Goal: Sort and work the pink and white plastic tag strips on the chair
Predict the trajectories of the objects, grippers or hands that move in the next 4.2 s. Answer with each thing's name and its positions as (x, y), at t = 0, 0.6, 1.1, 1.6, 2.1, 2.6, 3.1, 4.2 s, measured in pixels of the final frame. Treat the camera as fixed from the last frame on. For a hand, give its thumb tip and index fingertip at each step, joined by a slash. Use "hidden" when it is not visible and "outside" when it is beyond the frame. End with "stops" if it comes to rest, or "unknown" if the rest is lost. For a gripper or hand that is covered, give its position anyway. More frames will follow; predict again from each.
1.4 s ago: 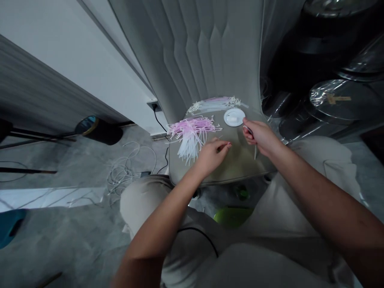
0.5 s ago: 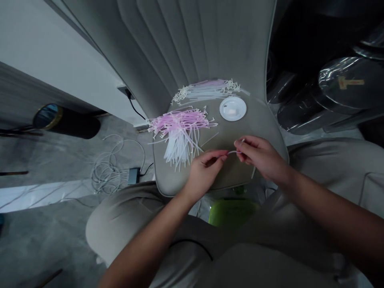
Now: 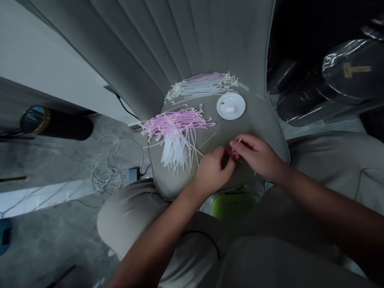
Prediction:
pale pink-white plastic tag strip: (236, 149) (238, 144) (225, 152) (242, 152) (233, 151) (229, 148) (228, 145) (232, 142)
left hand: (231, 158)/(231, 159) (227, 149)/(231, 143) (222, 155)/(222, 169) (222, 156)/(222, 169) (234, 156)/(229, 154) (223, 155)/(226, 156) (226, 152)/(231, 157) (193, 133)/(200, 127)
right hand: (229, 143)/(234, 154) (234, 135)/(242, 147) (222, 142)/(228, 152) (232, 139)/(237, 155) (231, 138)/(228, 156) (227, 138)/(235, 155) (228, 135)/(234, 153) (233, 132)/(235, 151)

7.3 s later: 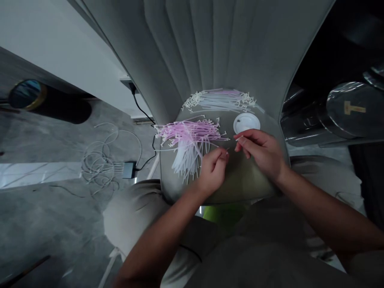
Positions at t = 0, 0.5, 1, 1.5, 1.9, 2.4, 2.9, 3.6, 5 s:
pale pink-white plastic tag strip: (239, 139) (232, 154) (230, 158) (229, 158) (228, 157) (228, 156) (244, 164) (243, 157) (240, 160)
left hand: (225, 153)/(225, 164) (224, 157)/(227, 168) (225, 159)/(229, 169) (225, 159)/(227, 170) (225, 157)/(228, 169) (225, 156)/(228, 169) (232, 153)/(233, 161) (229, 151)/(231, 148) (226, 151)/(232, 161)
right hand: (238, 138)/(235, 138) (232, 151)/(233, 154) (230, 153)/(233, 158) (229, 153)/(232, 158) (228, 152)/(233, 157) (227, 153)/(231, 157) (233, 146)/(235, 152) (233, 141)/(234, 147) (230, 144)/(234, 152)

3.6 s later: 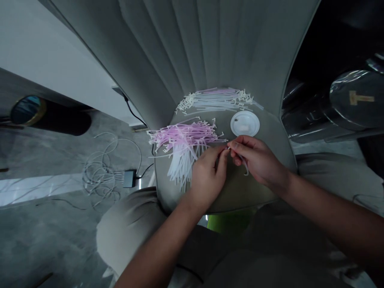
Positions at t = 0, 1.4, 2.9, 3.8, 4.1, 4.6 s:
left hand: (226, 154)/(229, 150) (223, 154)/(230, 164) (226, 153)/(230, 160) (218, 154)/(222, 166) stops
right hand: (229, 143)/(232, 149) (226, 146)/(232, 155) (224, 145)/(228, 151) (225, 146)/(227, 153) (226, 148)/(229, 156) (224, 149)/(230, 157)

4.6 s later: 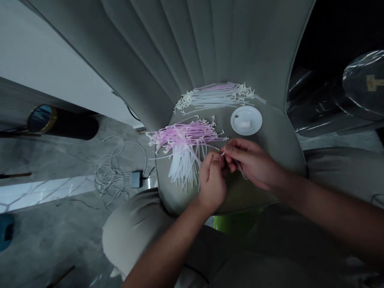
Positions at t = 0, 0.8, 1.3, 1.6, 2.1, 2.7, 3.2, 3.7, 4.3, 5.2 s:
pale pink-white plastic tag strip: (236, 162) (237, 164) (236, 164) (227, 157) (240, 162) (234, 155) (227, 151) stops
left hand: (218, 153)/(223, 167) (218, 152)/(225, 166) (219, 152)/(226, 166) (221, 151)/(227, 165) (223, 152)/(230, 167) (222, 152)/(230, 159) (225, 155)/(233, 165) (226, 154)/(232, 167) stops
right hand: (222, 148)/(230, 157) (222, 147)/(227, 156) (221, 148)/(226, 155) (222, 148)/(228, 155) (223, 144)/(229, 156) (226, 140)/(227, 148) (226, 142)/(228, 151) (226, 142)/(228, 150) (226, 143)/(229, 150) (227, 146)/(229, 153)

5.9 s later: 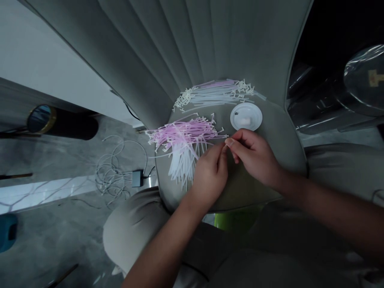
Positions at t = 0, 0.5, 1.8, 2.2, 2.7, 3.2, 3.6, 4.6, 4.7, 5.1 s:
pale pink-white plastic tag strip: (227, 145) (243, 158) (244, 158) (250, 167) (248, 164) (248, 160) (244, 152) (235, 146) stops
left hand: (226, 150)/(231, 157) (225, 146)/(222, 145) (224, 148)/(230, 143) (226, 145)/(226, 144) (227, 150)/(229, 149) (226, 148)/(229, 141) (226, 147)/(227, 145) (225, 149)/(226, 149) stops
right hand: (227, 139)/(230, 147) (225, 136)/(231, 147) (227, 136)/(234, 146) (229, 133)/(236, 144) (227, 137)/(235, 148) (230, 133)/(237, 144) (232, 131)/(238, 145) (231, 135)/(237, 147) stops

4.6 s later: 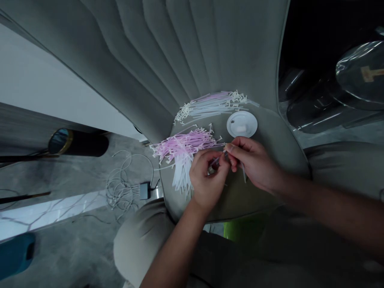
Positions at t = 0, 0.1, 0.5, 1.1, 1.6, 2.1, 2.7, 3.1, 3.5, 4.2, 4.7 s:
pale pink-white plastic tag strip: (230, 154) (230, 154) (228, 154) (225, 156) (223, 158) (221, 158) (230, 160) (231, 167) (223, 176) (145, 219) (196, 195)
left hand: (222, 157)/(223, 158) (222, 157)/(223, 158) (222, 158)/(223, 159) (223, 161)/(224, 163) (223, 160)/(223, 161) (222, 159)/(223, 159) (185, 162)/(211, 156) (225, 175)/(227, 159) (225, 181)/(223, 172) (163, 212)/(166, 200) (208, 197)/(209, 188)
right hand: (225, 144)/(233, 155) (225, 145)/(233, 156) (225, 146)/(232, 157) (227, 145)/(233, 164) (224, 147)/(234, 164) (221, 149)/(233, 164) (233, 146)/(236, 164) (229, 162)/(234, 171) (224, 165)/(225, 175) (225, 161)/(227, 158) (237, 147)/(240, 149)

